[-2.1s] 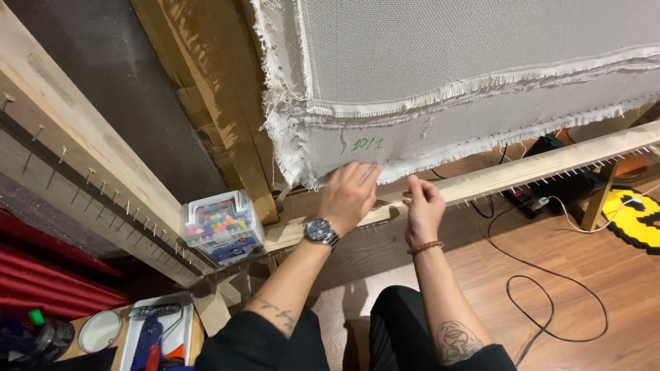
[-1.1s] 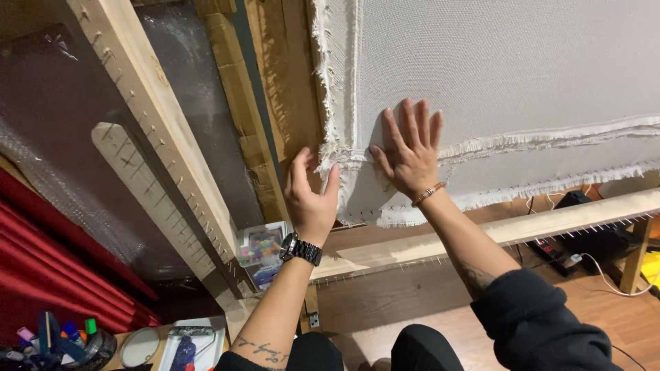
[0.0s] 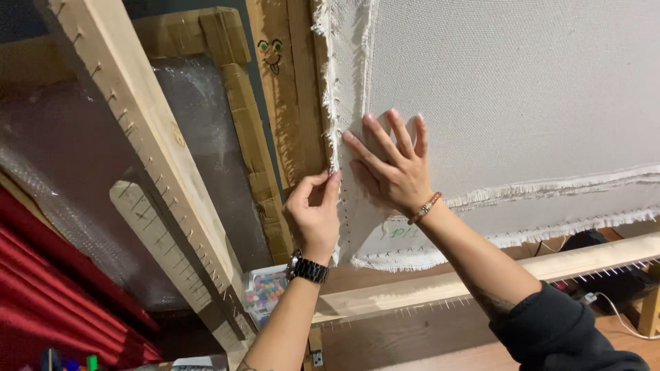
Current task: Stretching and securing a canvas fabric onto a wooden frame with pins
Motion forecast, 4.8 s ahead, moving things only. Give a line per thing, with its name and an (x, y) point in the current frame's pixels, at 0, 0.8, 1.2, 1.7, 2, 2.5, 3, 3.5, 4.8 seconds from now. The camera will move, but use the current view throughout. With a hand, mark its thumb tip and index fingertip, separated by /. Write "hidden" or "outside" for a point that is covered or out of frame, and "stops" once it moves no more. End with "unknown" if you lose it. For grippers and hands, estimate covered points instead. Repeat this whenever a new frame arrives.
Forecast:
right hand: (355, 160)/(345, 135) outside unknown

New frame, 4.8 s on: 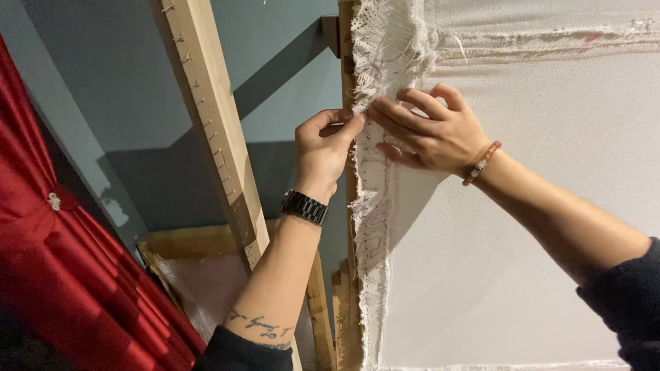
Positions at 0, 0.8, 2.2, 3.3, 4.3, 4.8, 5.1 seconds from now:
white canvas fabric with frayed edges: (510, 191) (508, 195) (510, 193) (513, 185) (510, 192) (504, 203) (510, 202)
left hand: (362, 116)/(354, 116) (356, 113)/(349, 111) (370, 103)/(368, 107) (356, 102)/(356, 102) (365, 115)/(352, 105) (360, 120)/(352, 117) (360, 119)/(354, 118)
right hand: (380, 140)/(373, 115) (380, 140)/(373, 114) (367, 94)/(370, 99) (363, 94)/(360, 103) (344, 55)/(345, 55) (375, 132)/(369, 116) (385, 142)/(370, 125)

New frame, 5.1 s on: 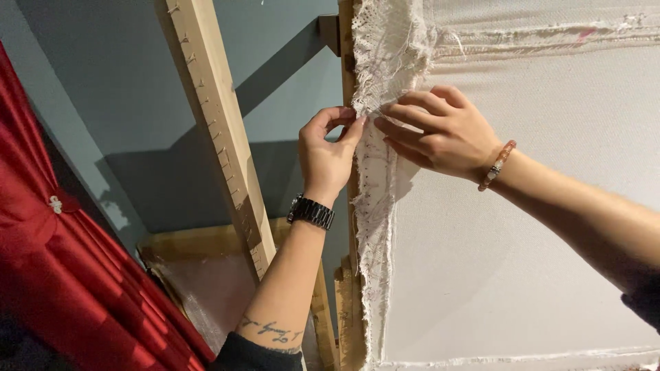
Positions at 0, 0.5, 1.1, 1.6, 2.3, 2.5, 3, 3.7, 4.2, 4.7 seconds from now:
white canvas fabric with frayed edges: (510, 196) (512, 197) (558, 200) (564, 193) (552, 175) (547, 166) (536, 156) (528, 162) (530, 166) (527, 170)
left hand: (362, 118)/(356, 117) (364, 121)/(353, 117) (372, 109)/(351, 72) (367, 59)/(341, 17) (341, 29)/(358, 19) (355, 2)/outside (361, 10)/outside outside/(361, 14) (366, 7)/(367, 23) (359, 7)/(353, 10)
right hand: (388, 139)/(373, 123) (387, 145)/(384, 130) (398, 134)/(393, 93) (382, 93)/(378, 31) outside outside (402, 6)/(402, 4) outside/(357, 0) outside/(347, 2) outside/(346, 2)

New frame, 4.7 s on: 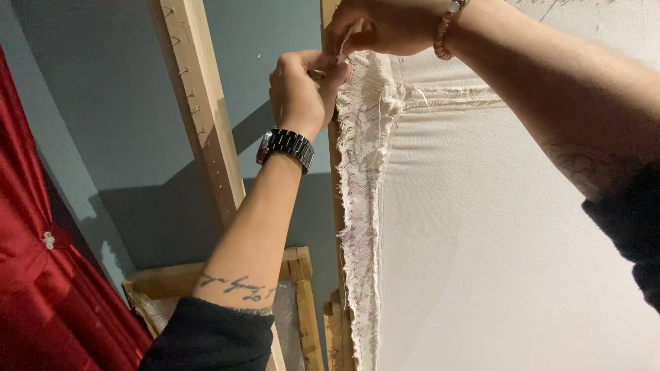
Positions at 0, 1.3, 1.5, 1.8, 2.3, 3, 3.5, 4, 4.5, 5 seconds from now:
white canvas fabric with frayed edges: (500, 206) (495, 201) (494, 202) (496, 201) (498, 200) (498, 197) (493, 201) (526, 202) (593, 210) (596, 239)
left hand: (345, 68)/(340, 69) (341, 68)/(342, 73) (340, 65)/(339, 78) (358, 62)/(343, 69) (350, 65)/(343, 63) (341, 62)/(342, 59) (344, 65)/(331, 63) (350, 51)/(336, 11) (465, 158)/(480, 119) (474, 242)/(492, 208)
right hand: (346, 50)/(334, 63) (340, 57)/(333, 64) (336, 59)/(335, 65) (336, 56)/(332, 62) (340, 49)/(335, 58) (336, 48)/(331, 57) unknown

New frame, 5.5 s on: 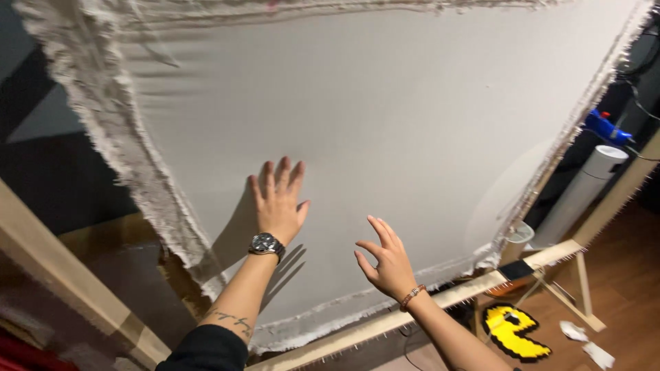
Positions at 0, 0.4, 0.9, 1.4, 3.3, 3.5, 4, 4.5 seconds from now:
left hand: (306, 205)/(302, 165) (322, 229)/(318, 193) (307, 246)/(311, 211) (329, 267)/(328, 236) unknown
right hand: (358, 253)/(358, 245) (395, 277)/(394, 272) (395, 290)/(394, 284) (409, 305)/(413, 335) (547, 256)/(538, 259) (541, 257)/(533, 260) (483, 286)/(495, 300) (407, 322)/(401, 319)

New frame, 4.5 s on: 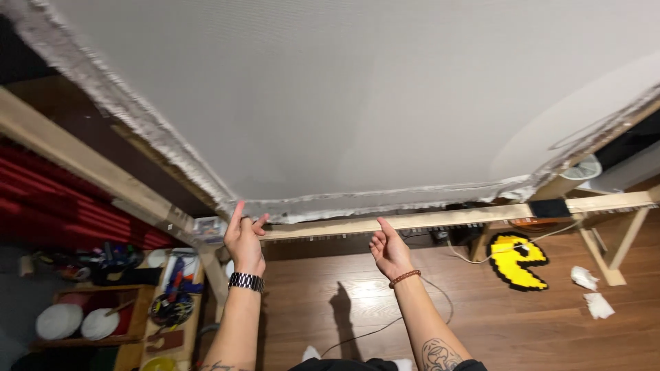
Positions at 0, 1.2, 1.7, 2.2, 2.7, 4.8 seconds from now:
white canvas fabric with frayed edges: (345, 98) (345, 98) (345, 98) (345, 98) (345, 98) (330, 138)
left hand: (249, 220)/(239, 204) (288, 234)/(302, 241) (327, 221)/(338, 222) (338, 223)/(338, 225) (328, 215)/(322, 220) (320, 206)/(319, 203)
right hand: (381, 225)/(378, 221) (389, 219)/(381, 220) (411, 222)/(403, 224) (389, 218)/(383, 220) (350, 213)/(350, 214) (321, 259)/(317, 260)

